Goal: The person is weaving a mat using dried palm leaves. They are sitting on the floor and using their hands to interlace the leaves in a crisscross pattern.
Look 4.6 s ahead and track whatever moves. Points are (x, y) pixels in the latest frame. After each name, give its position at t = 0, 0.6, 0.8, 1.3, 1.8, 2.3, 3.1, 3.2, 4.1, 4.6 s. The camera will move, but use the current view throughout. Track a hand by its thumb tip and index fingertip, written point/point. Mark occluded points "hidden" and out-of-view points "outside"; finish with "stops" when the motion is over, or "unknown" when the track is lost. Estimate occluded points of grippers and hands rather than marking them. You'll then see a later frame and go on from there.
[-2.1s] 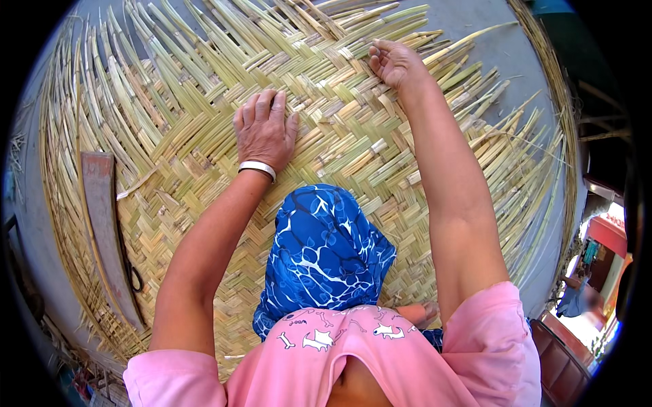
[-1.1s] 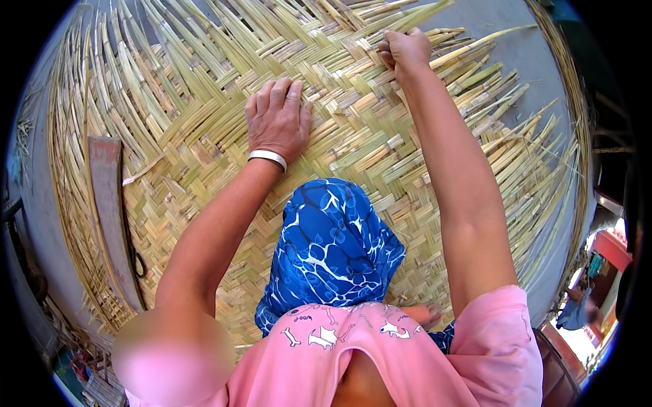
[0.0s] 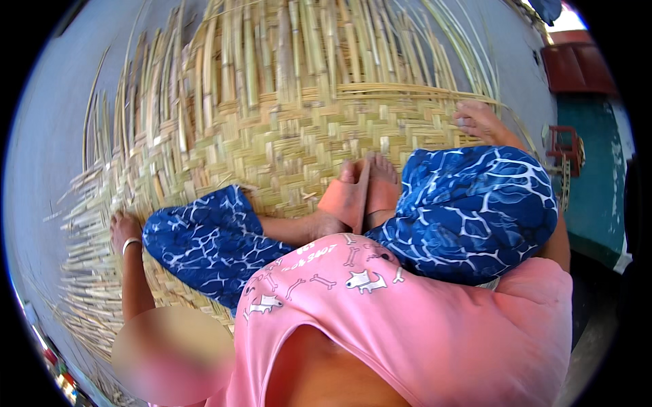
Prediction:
long tapered dried leaf strip: (438, 93) (438, 93) (444, 88) (491, 95) (330, 25) (258, 110) (226, 129) (227, 126) (192, 169) (192, 169)
left hand: (126, 213)/(118, 211) (191, 148)/(186, 137) (218, 132)/(217, 118) (206, 155)/(204, 145) (398, 84)/(429, 63) (394, 96)/(393, 87) (385, 76)/(386, 70) (376, 77)/(378, 71) (352, 94)/(349, 82) (363, 95)/(356, 89)
right hand: (459, 105)/(456, 107) (473, 96)/(465, 96) (476, 88)/(464, 89) (540, 103)/(539, 98) (438, 66)/(431, 55) (416, 97)/(413, 96) (418, 92)/(416, 90) (420, 98)/(417, 97) (499, 99)/(493, 96) (477, 82)/(465, 76)

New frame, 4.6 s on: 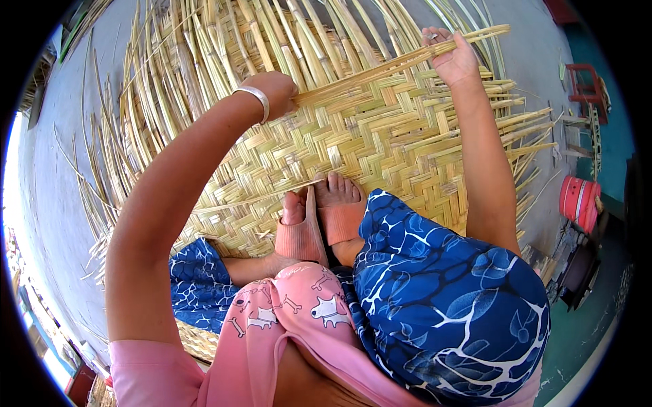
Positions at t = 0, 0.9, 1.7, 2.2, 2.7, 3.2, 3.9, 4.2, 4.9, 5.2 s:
flat yellow dried leaf strip: (392, 67) (257, 32) (206, 19) (234, 9) (230, 5) (376, 57) (403, 58) (365, 35) (306, 29) (303, 23)
left hand: (294, 108)/(287, 102) (269, 91)/(260, 98) (262, 92)/(253, 108) (270, 85)/(262, 93) (285, 96)/(282, 91) (273, 98)/(280, 89) (333, 87)/(319, 84) (328, 79)/(315, 83) (316, 73)/(303, 82) (314, 68)/(304, 75)
right hand: (456, 33)/(437, 30) (276, 58)/(286, 55) (272, 52)/(279, 44) (290, 32)/(273, 47) (291, 42)/(302, 42) (350, 66)/(343, 67) (369, 74)/(361, 76) (373, 42)/(367, 43) (341, 36)/(345, 38) (359, 20)/(348, 31)

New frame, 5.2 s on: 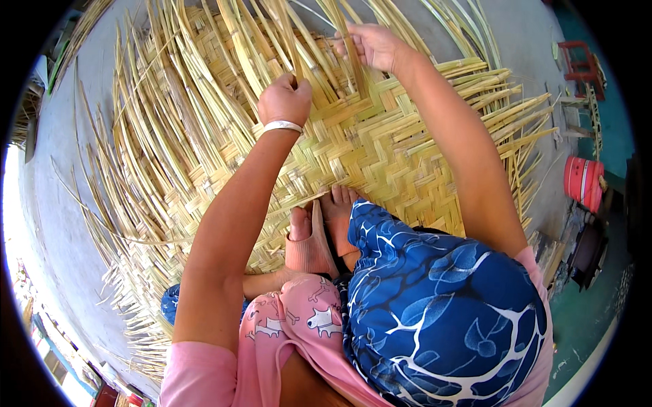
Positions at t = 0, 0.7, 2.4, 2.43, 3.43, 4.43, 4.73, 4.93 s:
flat yellow dried leaf strip: (288, 33) (396, 51) (380, 62) (382, 62) (374, 65) hidden hidden hidden
short yellow dried leaf strip: hidden hidden hidden hidden (432, 19) (456, 132) (443, 144) (443, 144)
narrow split dried leaf strip: hidden hidden hidden hidden (320, 41) (463, 72) (431, 45) (399, 34)
left hand: (306, 79)/(296, 87) (323, 90)/(311, 93) (340, 37)/(343, 36) (341, 36)/(345, 36) (317, 28)/(313, 24) (390, 81)/(382, 70) (391, 74)/(381, 69) (389, 66)/(378, 66)
right hand: (346, 24)/(336, 36) (391, 46)/(388, 45) (402, 52)/(400, 50) (399, 49)/(397, 48) (487, 20)/(478, 16) (487, 113)/(480, 110) (487, 93)/(489, 87) (421, 62)/(414, 56)

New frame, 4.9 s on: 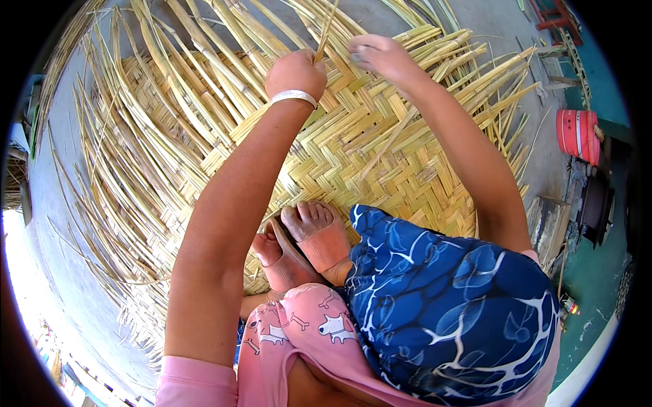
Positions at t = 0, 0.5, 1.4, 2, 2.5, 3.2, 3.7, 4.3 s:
narrow split dried leaf strip: (328, 25) (307, 26) (304, 28) (298, 29) (294, 30) (267, 32) (396, 32) (401, 19)
left hand: (324, 63)/(315, 66) (316, 60)/(306, 65) (315, 61)/(306, 64) (309, 59)/(300, 64) (311, 60)/(299, 67) (302, 59)/(294, 68) (320, 68)/(316, 61) (313, 88)/(295, 66)
right hand: (361, 48)/(354, 44) (324, 52)/(330, 47) (327, 41)/(326, 38) (314, 57)/(318, 48) (313, 63)/(316, 53) (318, 55)/(309, 51) (331, 40)/(320, 37) (352, 52)/(349, 47)

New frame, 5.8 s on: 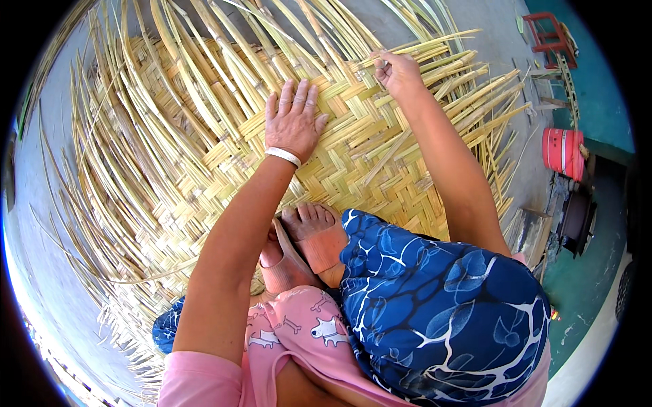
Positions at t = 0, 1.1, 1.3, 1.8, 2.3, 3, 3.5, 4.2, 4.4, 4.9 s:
short yellow dried leaf strip: (394, 148) (394, 148) (394, 148) (394, 148) (396, 145) (417, 118) (397, 102) (415, 37) (416, 34) (415, 28)
narrow split dried leaf strip: (413, 48) (412, 56) (410, 51) (401, 61) (401, 61) (401, 61) (401, 61) hidden hidden hidden
left hand: (325, 114)/(313, 84) (336, 103)/(326, 77) (338, 102)/(329, 76) (335, 118)/(326, 90) (353, 164)/(344, 144) (364, 167)/(362, 173) (340, 146)/(342, 153) (322, 144)/(328, 148) (323, 144)/(329, 149) (319, 151)/(323, 154)
right hand: (380, 51)/(381, 50) (354, 83)/(359, 84) (372, 77)/(375, 74) (382, 82)/(381, 75) (413, 102)/(411, 98) (391, 137)/(380, 139) (387, 102)/(379, 104) (393, 40)/(391, 42) (394, 40)/(391, 41) (389, 36)/(387, 37)

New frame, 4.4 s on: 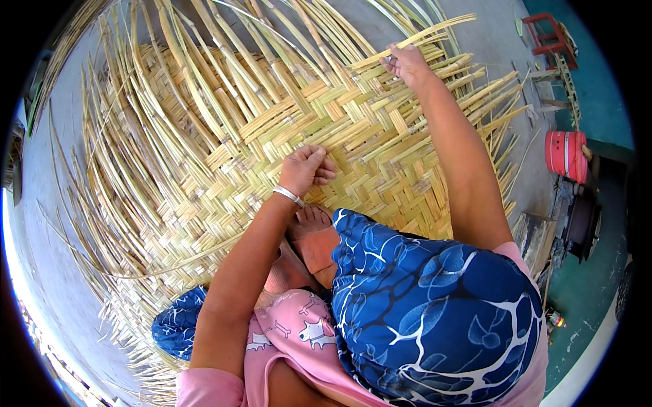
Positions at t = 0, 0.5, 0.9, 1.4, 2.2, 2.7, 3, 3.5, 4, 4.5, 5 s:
long tapered dried leaf strip: (173, 269) (173, 269) (173, 269) (174, 271) (168, 272) (160, 311) (159, 313) (163, 268) (199, 247) (189, 213) (217, 214)
short yellow dried leaf strip: (410, 40) (408, 34) (418, 53) (400, 144) (339, 186) stops
left hand: (321, 148)/(327, 153) (317, 155)/(321, 158) (220, 228)/(215, 218) (213, 248)/(210, 245) (211, 254)/(198, 251) (155, 308)/(144, 313) (139, 345)/(132, 352) (144, 327)/(137, 328) (171, 305)/(168, 306) (144, 270)/(142, 267) (159, 268)/(158, 267)
right hand: (390, 46)/(387, 47) (384, 43)/(383, 44) (400, 52)/(396, 53) (392, 137)/(383, 141) (298, 214)/(303, 212) (322, 154)/(330, 153) (332, 136)/(340, 129) (337, 135)/(341, 126) (353, 125)/(352, 116) (356, 138)/(354, 131) (355, 149)/(351, 138)

